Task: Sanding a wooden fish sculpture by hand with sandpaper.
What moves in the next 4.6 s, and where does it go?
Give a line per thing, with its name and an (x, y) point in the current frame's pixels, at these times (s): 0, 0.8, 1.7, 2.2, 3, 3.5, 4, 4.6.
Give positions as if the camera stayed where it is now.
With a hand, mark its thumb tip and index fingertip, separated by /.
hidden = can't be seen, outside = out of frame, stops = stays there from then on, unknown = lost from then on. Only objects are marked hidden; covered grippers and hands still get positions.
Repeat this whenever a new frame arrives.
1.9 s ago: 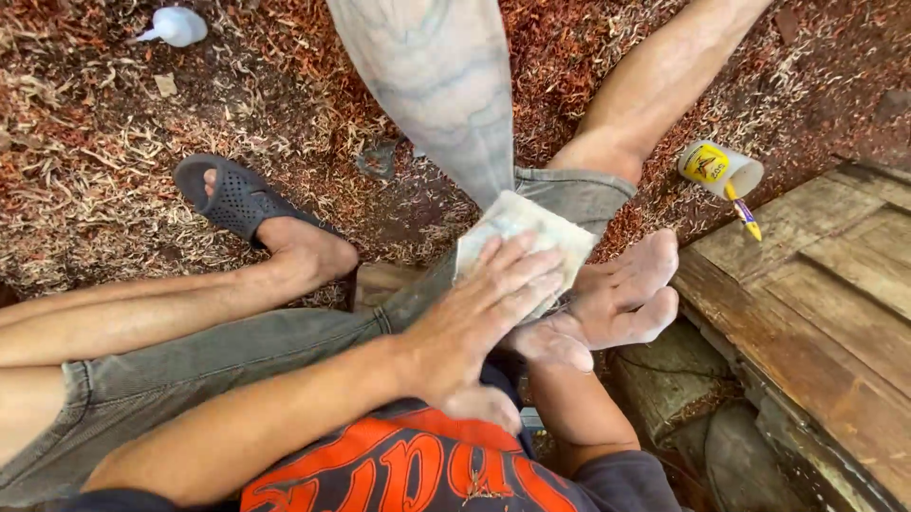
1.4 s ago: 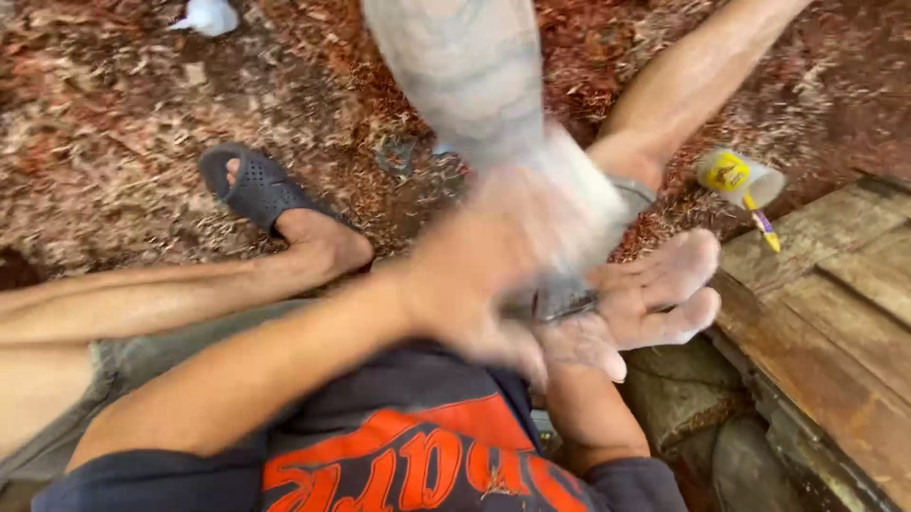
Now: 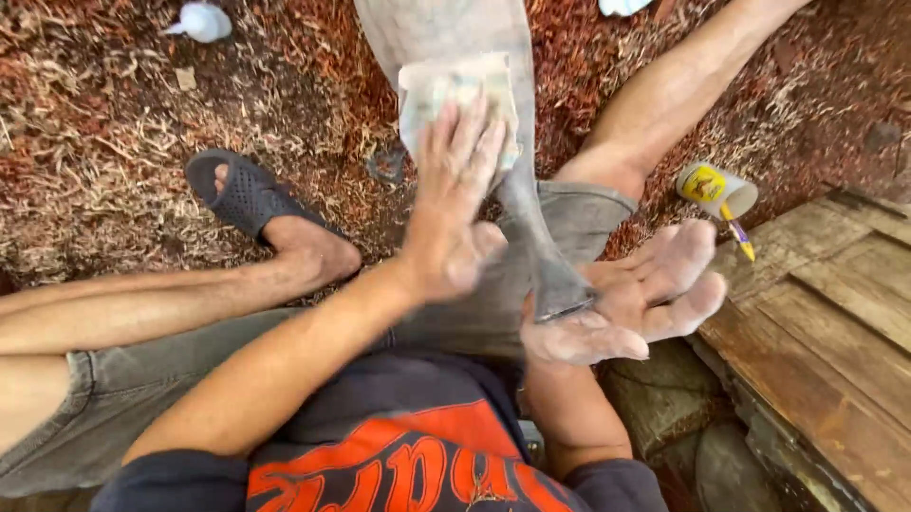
gray wooden vase-shaped sculpture: (463, 43) (461, 41) (476, 89) (465, 110) (535, 118) (510, 134) stops
worn sandpaper sheet: (458, 107) (484, 102) (408, 147) stops
small white glue bottle with nozzle: (204, 21) (204, 21) (204, 21) (210, 15) (525, 163) (522, 208) (510, 204) (510, 201)
left hand: (549, 369)/(555, 231) (494, 283)/(524, 215) (290, 112)/(267, 110) (223, 61)/(179, 12) (446, 251)/(438, 200) (455, 289)/(458, 235) (446, 282)/(447, 227) (445, 283)/(445, 226)
right hand: (534, 257)/(640, 345) (536, 320)/(601, 334) (659, 346)/(743, 299) (684, 393)/(753, 354) (657, 275)/(675, 277) (588, 295)/(631, 294) (583, 300)/(635, 291) (580, 301)/(631, 290)

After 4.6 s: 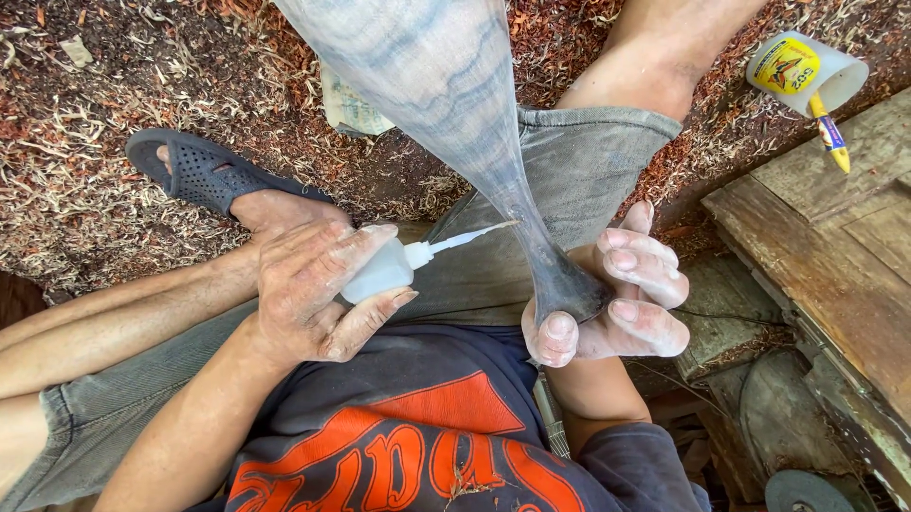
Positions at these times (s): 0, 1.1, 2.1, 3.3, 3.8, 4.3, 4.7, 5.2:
gray wooden vase-shaped sculpture: (438, 92) (438, 92) (441, 94) (421, 87) (417, 82) (413, 74) (406, 65) (411, 65)
small white glue bottle with nozzle: (380, 270) (380, 277) (381, 266) (367, 276) (363, 240) (387, 233) (401, 263) (382, 283)
left hand: (401, 293)/(383, 230) (400, 300)/(381, 237) (404, 284)/(383, 222) (387, 288)/(368, 227) (389, 266)/(365, 192) (420, 245)/(372, 183) (427, 267)/(414, 214) (411, 270)/(394, 214)
right hand: (560, 320)/(631, 301) (556, 317)/(624, 302) (564, 321)/(625, 306) (538, 337)/(608, 350) (530, 332)/(650, 367) (560, 337)/(715, 342) (569, 334)/(733, 317) (561, 339)/(718, 333)

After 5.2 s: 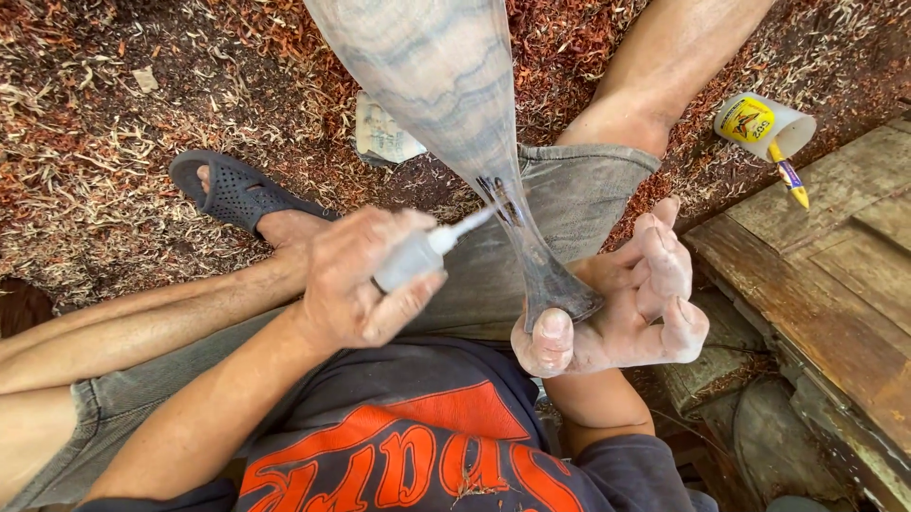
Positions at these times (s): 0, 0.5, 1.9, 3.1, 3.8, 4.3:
gray wooden vase-shaped sculpture: (444, 85) (440, 84) (470, 89) (441, 94) (412, 95) (437, 110)
small white glue bottle with nozzle: (413, 260) (416, 275) (443, 270) (420, 274) (401, 315) (386, 303)
left hand: (430, 263)/(420, 211) (440, 280)/(436, 232) (457, 289)/(449, 232) (427, 317)/(425, 260) (407, 341)/(410, 276) (407, 322)/(404, 265)
right hand: (565, 313)/(696, 299) (582, 309)/(685, 266) (617, 306)/(684, 257) (510, 300)/(594, 327) (504, 296)/(559, 366) (493, 309)/(542, 397)

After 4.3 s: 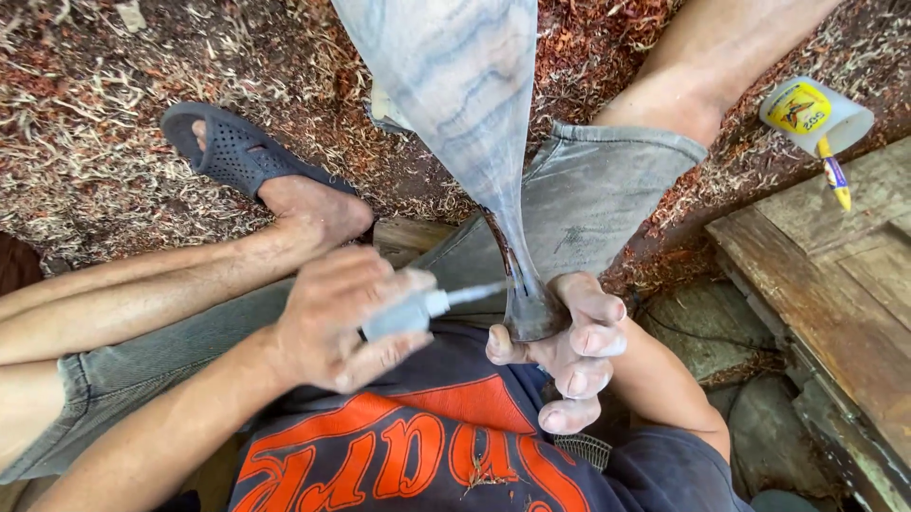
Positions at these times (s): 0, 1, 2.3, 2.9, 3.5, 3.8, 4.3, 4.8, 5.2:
gray wooden vase-shaped sculpture: (463, 92) (467, 93) outside outside outside outside outside outside outside
worn sandpaper sheet: (389, 110) (389, 110) (389, 110) (389, 110) (380, 99) outside hidden (390, 145) (501, 219)
small white glue bottle with nozzle: (401, 316) (383, 284) outside outside stops
left hand: (417, 323)/(418, 266) (418, 312)/(417, 252) (171, 30)/outside (184, 28)/(115, 2) (394, 64)/(372, 73) outside (459, 63)/outside (488, 95)/(514, 5) (521, 196)/(560, 155)
right hand: (505, 311)/(551, 410) (526, 327)/(648, 405) outside outside unknown

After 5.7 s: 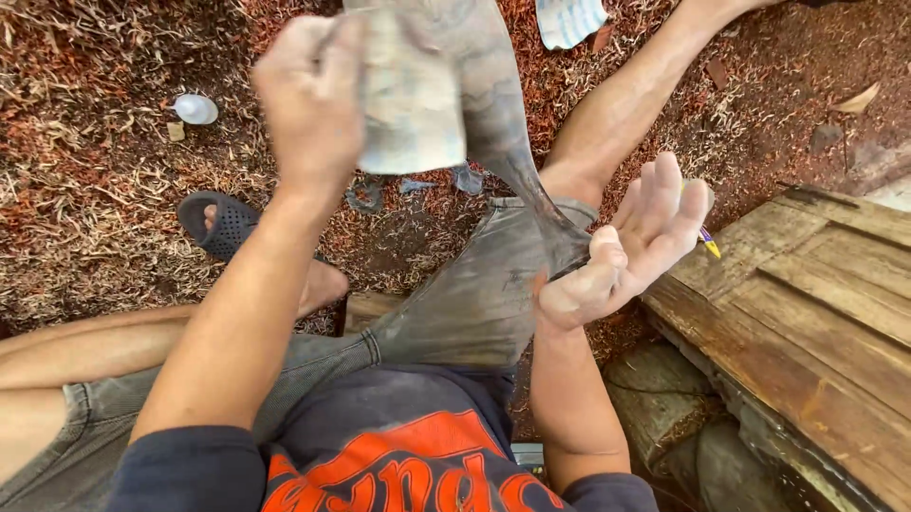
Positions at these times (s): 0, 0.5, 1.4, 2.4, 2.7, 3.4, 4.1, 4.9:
gray wooden vase-shaped sculpture: (481, 85) (434, 54) (438, 81) (436, 92) (433, 99) (423, 73) (432, 44) (483, 42)
worn sandpaper sheet: (406, 92) (509, 131) (520, 173) (537, 210) (518, 196) (472, 139) (440, 95) (487, 88)
left hand: (355, 25)/(366, 41) (507, 190)/(515, 142) (496, 271)/(539, 189) (466, 320)/(553, 262) (444, 271)/(543, 237) (458, 239)/(477, 189) (493, 205)/(477, 117) (493, 209)/(537, 141)
right hand: (614, 237)/(697, 191) (613, 230)/(697, 187) (580, 261)/(642, 212) (484, 347)/(607, 270) (454, 340)/(600, 247) (481, 315)/(637, 252) (595, 279)/(686, 221) (637, 271)/(729, 210)

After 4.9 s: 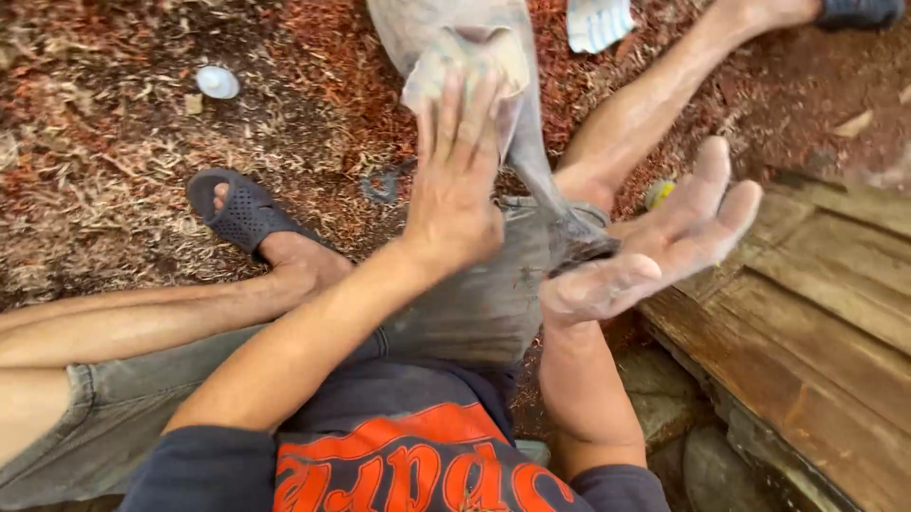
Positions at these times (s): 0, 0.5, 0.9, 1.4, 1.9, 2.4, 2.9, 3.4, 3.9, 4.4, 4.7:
gray wooden vase-shaped sculpture: (463, 28) (481, 5) (466, 13) (411, 39) outside (442, 59) (466, 12) (491, 52) (528, 49) (518, 10) outside
worn sandpaper sheet: (467, 78) (528, 68) (505, 102) (470, 90) (470, 74) (465, 96) (423, 3) (464, 40) (500, 48) (491, 68) (489, 68)
yellow-labeled plastic cup with pen: (660, 195) (660, 195) (660, 195) (660, 195) (660, 195) (660, 195) (660, 195) (660, 195) (699, 231) (815, 71) outside
left hand: (484, 203)/(526, 132) (533, 150)/(514, 95) (517, 181)/(517, 143) (481, 183)/(497, 141) (511, 199)/(502, 89) (462, 172)/(496, 112) (452, 126)/(451, 82) (482, 114)/(461, 31) (511, 129)/(497, 53) (506, 157)/(493, 88) (509, 177)/(496, 95)
right hand: (630, 270)/(726, 205) (892, 296)/outside outside (471, 193)/(506, 160) (514, 94)/(546, 46) (540, 148)/(568, 110) (346, 95)/(394, 15) (632, 225)/(616, 231) (664, 207)/(672, 223) (762, 59)/(813, 65) outside

